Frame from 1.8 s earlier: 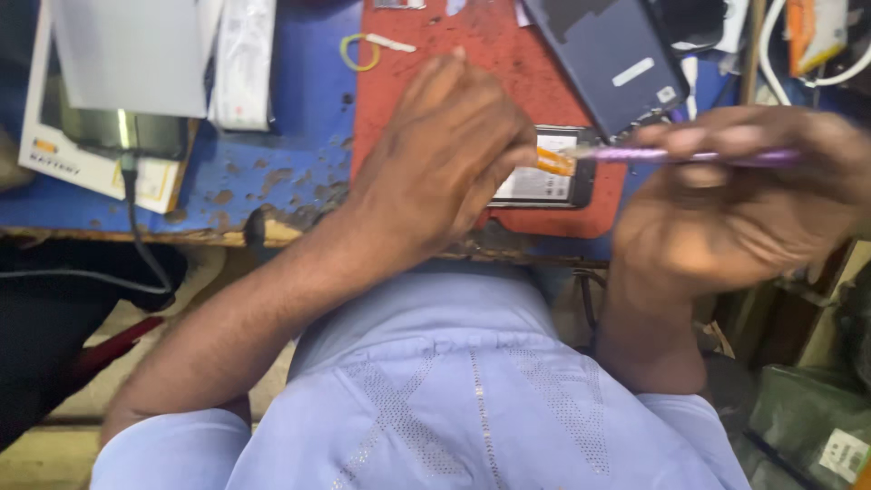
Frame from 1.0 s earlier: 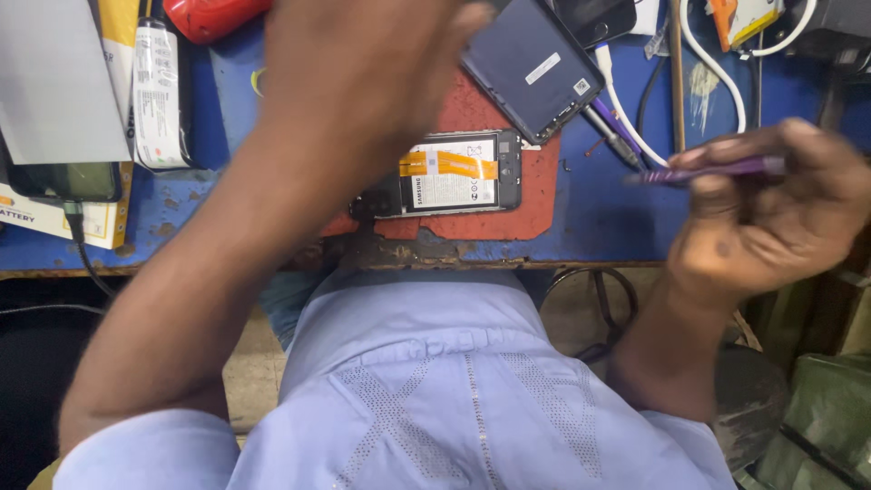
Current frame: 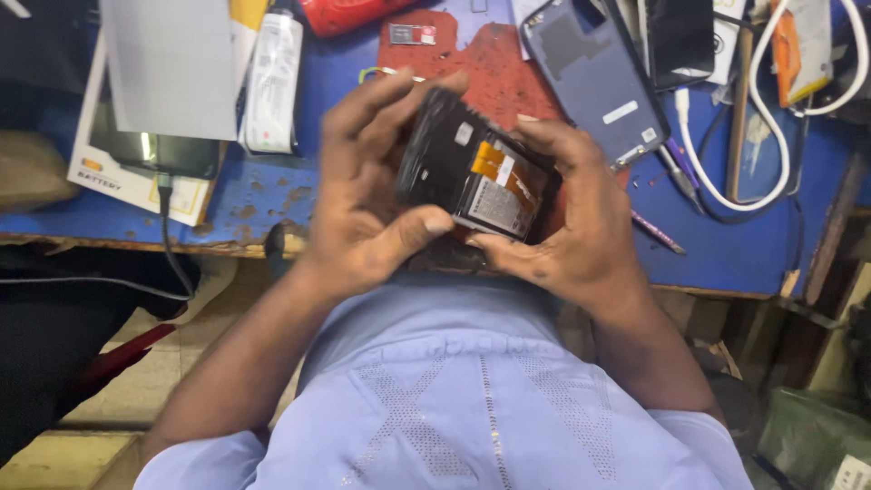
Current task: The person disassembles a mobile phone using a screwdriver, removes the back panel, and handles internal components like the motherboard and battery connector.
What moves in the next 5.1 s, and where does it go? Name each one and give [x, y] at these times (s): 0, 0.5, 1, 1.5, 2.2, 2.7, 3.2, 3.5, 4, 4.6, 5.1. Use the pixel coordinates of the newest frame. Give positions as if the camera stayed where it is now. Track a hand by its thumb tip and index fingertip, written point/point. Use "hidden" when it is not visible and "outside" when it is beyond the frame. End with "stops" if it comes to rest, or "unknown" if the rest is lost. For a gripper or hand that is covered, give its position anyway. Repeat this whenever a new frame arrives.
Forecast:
opened Samsung phone: [476, 170] [403, 196] [419, 207] [442, 222] [442, 226] [448, 217] [450, 220] [451, 220] [454, 236] [455, 226] [457, 236]
black plastic motherboard cover: [438, 147] [398, 136] [418, 152] [441, 167] [439, 168] [447, 164] [452, 169] [453, 171] [456, 181] [454, 174] [458, 182]
small metal pry blade: [581, 169] [581, 169] [581, 169] [573, 165] [563, 192] [511, 201] [499, 201] [500, 202] [499, 216] [501, 201] [499, 212]
left hand: [456, 228]/[402, 101] [314, 120]/[411, 93] [349, 131]/[441, 103] [367, 141]/[467, 118] [361, 134]/[464, 122] [376, 138]/[469, 124] [381, 149]/[474, 131] [381, 151]/[473, 132] [382, 148]/[482, 143] [379, 149]/[476, 138] [385, 150]/[480, 150]
right hand: [467, 247]/[514, 129] [622, 174]/[628, 163] [587, 177]/[603, 168] [587, 178]/[596, 174] [577, 199]/[592, 189] [521, 208]/[528, 190] [513, 210]/[516, 192] [516, 213]/[518, 192] [522, 217]/[519, 207] [519, 211]/[521, 193] [522, 217]/[522, 204]

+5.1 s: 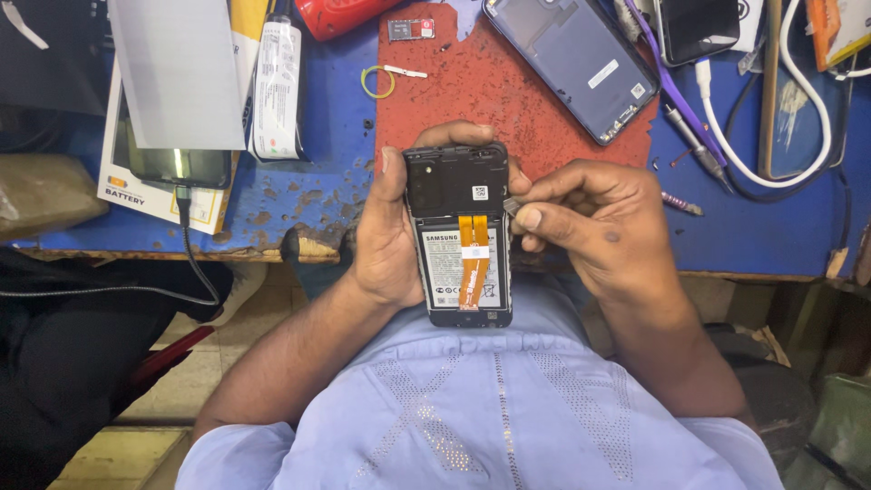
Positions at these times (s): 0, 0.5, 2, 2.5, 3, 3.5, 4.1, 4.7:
opened Samsung phone: [461, 234] [461, 241] [462, 242] [441, 223] [429, 220] [435, 215] [436, 225] [434, 239]
black plastic motherboard cover: [456, 180] [457, 186] [471, 197] [629, 109] [509, 149] stops
left hand: [379, 151]/[480, 145] [378, 151]/[479, 154] [412, 190]/[494, 145] [365, 148]/[464, 122] [396, 164]/[452, 114] [372, 171]/[457, 121] [406, 166]/[476, 130] [422, 170]/[488, 142]
right hand: [531, 212]/[530, 198] [532, 217]/[529, 201] [480, 238]/[519, 198] [625, 146]/[657, 141] [520, 194]/[521, 174] [487, 203]/[499, 189] [461, 216]/[453, 200] [473, 213]/[471, 193]

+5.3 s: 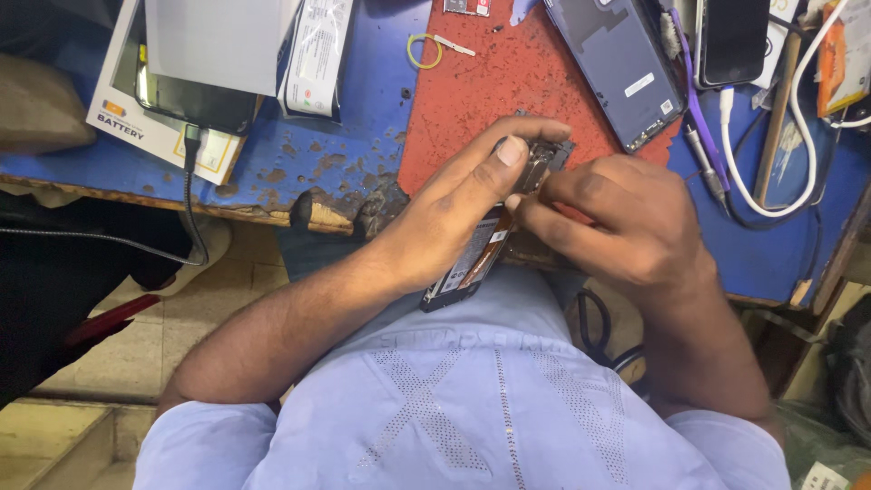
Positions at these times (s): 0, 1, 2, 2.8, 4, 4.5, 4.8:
opened Samsung phone: [490, 229] [486, 231] [482, 233] [481, 232] [481, 230] [487, 218] [487, 202]
left hand: [508, 149]/[563, 136] [514, 147]/[570, 152] [519, 143]/[571, 152] [511, 136]/[571, 150] [508, 143]/[567, 153] [489, 122]/[560, 136] [453, 107]/[543, 106]
right hand: [528, 213]/[527, 205] [530, 235]/[528, 214] [532, 232]/[523, 207] [530, 227]/[523, 205] [536, 233]/[522, 211] [547, 230]/[539, 210] [524, 244]/[557, 229]

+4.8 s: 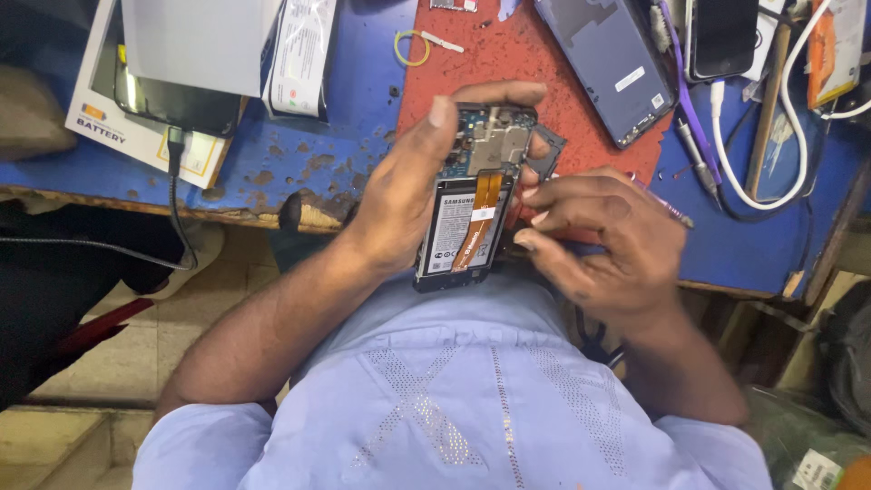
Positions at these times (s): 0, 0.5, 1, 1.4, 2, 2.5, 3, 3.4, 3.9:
opened Samsung phone: [474, 197] [463, 163] [469, 122] [476, 102] [469, 77] [463, 74] [502, 121] [506, 135] [521, 143]
left hand: [436, 102]/[528, 100] [395, 171]/[490, 62] [401, 101]/[483, 35] [507, 152]/[491, 82] [498, 164]/[469, 42] [494, 175]/[456, 22] [510, 201]/[487, 93] [503, 206]/[482, 111] [506, 204]/[496, 113]
right hand: [513, 239]/[545, 222] [455, 255]/[489, 208] [493, 218]/[544, 146] [504, 214]/[563, 162] [496, 246]/[504, 211] [494, 251]/[485, 247] [586, 153]/[617, 141] [559, 129]/[586, 129] [570, 126]/[596, 121]

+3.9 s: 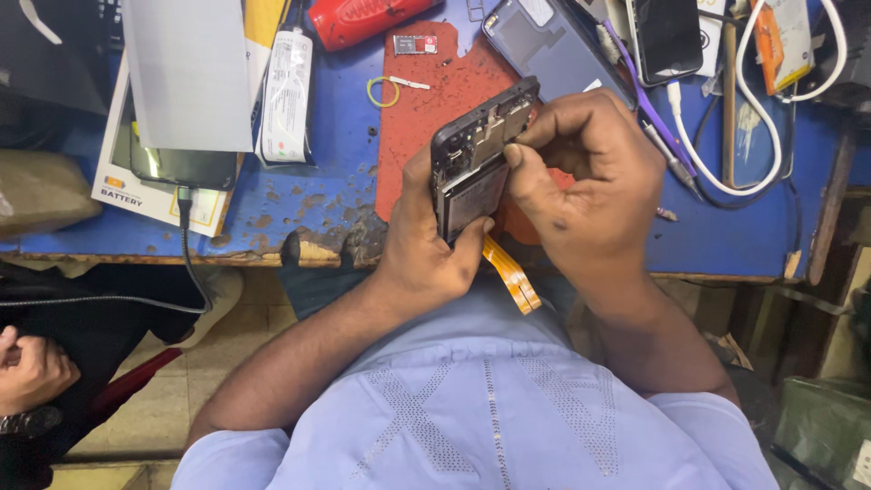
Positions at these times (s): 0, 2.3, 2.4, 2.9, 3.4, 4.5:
opened Samsung phone: [479, 163] [452, 161] [452, 170] [441, 143] [429, 141] [428, 145]
smartphone with lit screen: hidden hidden hidden [740, 86] [701, 127] [698, 137]
left hand: [478, 220]/[449, 141] [481, 227]/[409, 97] [480, 237]/[402, 94] [488, 219]/[434, 108] [477, 212]/[408, 98] [474, 220]/[409, 109]

